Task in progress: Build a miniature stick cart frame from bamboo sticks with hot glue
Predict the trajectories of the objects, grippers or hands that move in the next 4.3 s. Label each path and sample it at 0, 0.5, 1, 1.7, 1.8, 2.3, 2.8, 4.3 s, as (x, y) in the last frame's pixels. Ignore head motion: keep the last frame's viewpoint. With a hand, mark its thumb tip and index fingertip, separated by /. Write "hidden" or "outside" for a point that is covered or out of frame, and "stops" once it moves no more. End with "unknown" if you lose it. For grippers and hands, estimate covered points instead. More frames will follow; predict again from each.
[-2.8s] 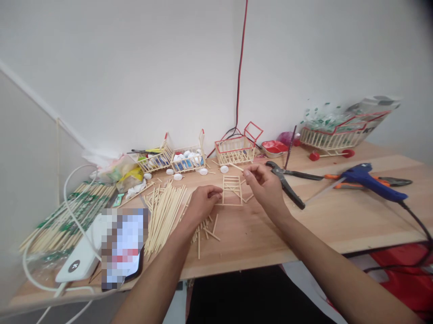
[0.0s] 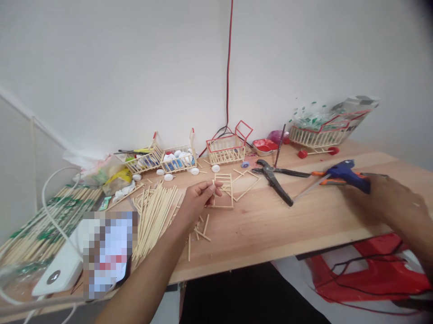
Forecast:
blue hot glue gun: (346, 174) (383, 161) (300, 153) (243, 185) stops
left hand: (218, 186)/(223, 186) (216, 186)/(220, 184) (215, 184)/(219, 182) (210, 183)/(213, 183) (210, 183)/(214, 183) (210, 183)/(214, 182) stops
right hand: (336, 183)/(359, 181) (357, 166)/(374, 171) (294, 163)/(288, 172) (238, 195)/(241, 204) (237, 196)/(243, 208) (236, 194)/(248, 211) stops

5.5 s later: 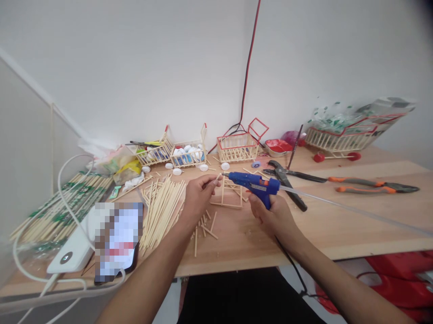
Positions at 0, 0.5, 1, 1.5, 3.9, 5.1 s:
blue hot glue gun: (258, 184) (259, 184) (258, 184) (258, 185) hidden (391, 183)
short bamboo stick: (216, 178) (217, 178) (217, 178) (217, 178) (216, 182) (249, 167)
left hand: (218, 181)/(222, 177) (217, 182)/(222, 178) (218, 181)/(222, 178) (219, 182)/(223, 179) (228, 182)/(225, 181) (223, 192)/(219, 195)
right hand: (248, 194)/(259, 213) (248, 194)/(259, 213) (247, 193)/(258, 212) (248, 194)/(259, 214) (363, 175)/(355, 167) (251, 173)/(251, 176)

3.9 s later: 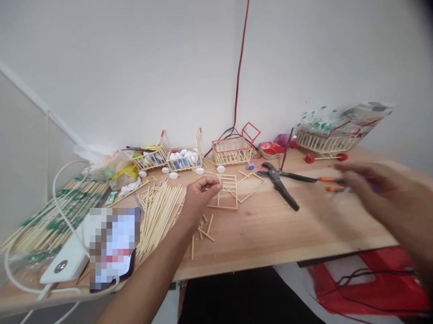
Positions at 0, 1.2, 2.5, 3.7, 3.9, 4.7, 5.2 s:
short bamboo stick: (212, 185) (243, 170) (233, 177) (231, 182) stops
ladder-shaped bamboo stick frame: (227, 192) (228, 191) (230, 181) (232, 176) stops
left hand: (223, 185)/(220, 184) (220, 195)/(216, 197) (221, 185)/(220, 189) (226, 185)/(221, 187) stops
right hand: (348, 175)/(341, 167) (245, 175)/(246, 178) (241, 181)/(241, 182) (238, 185)/(238, 187) stops

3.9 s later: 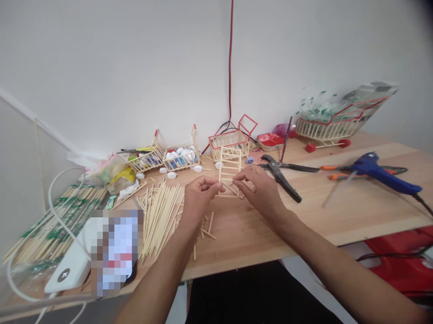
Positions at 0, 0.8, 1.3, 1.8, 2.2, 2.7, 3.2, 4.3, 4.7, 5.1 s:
right hand: (236, 180)/(236, 182) (235, 181)/(236, 184) (234, 181)/(235, 184) (233, 181)/(233, 182) (234, 181)/(233, 181) (233, 182)/(233, 181) (234, 181)/(234, 183) (247, 168)/(246, 170) (252, 166)/(246, 168) (265, 158)/(260, 158)

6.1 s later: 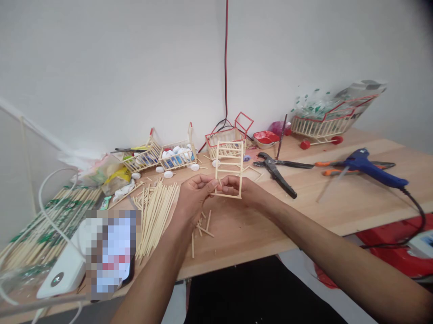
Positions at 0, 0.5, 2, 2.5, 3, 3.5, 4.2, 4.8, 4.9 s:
ladder-shaped bamboo stick frame: (229, 168) (230, 169) (227, 168) (223, 167) (221, 165) (224, 164) (225, 166) stops
left hand: (221, 182)/(215, 184) (222, 182)/(216, 184) (219, 181)/(213, 182) (215, 179)/(210, 180) (214, 178)/(209, 179) (216, 178)/(212, 180) (216, 178)/(216, 182) (217, 177)/(217, 181) (210, 173)/(213, 177)
right hand: (220, 189)/(219, 191) (227, 179)/(228, 179) (227, 180)/(230, 187) (226, 182)/(222, 180) (231, 175)/(224, 182) (231, 174)/(227, 182) (231, 175)/(229, 184) stops

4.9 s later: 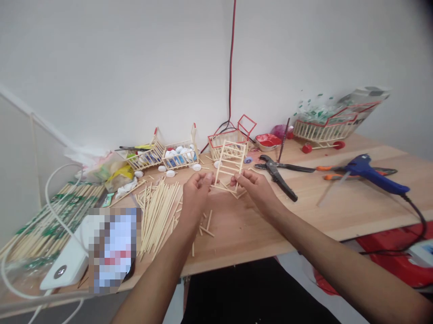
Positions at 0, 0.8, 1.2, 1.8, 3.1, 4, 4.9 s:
left hand: (213, 173)/(215, 177) (158, 162)/(164, 176) (193, 167)/(191, 170) (215, 177)/(207, 161) (221, 181)/(221, 187) stops

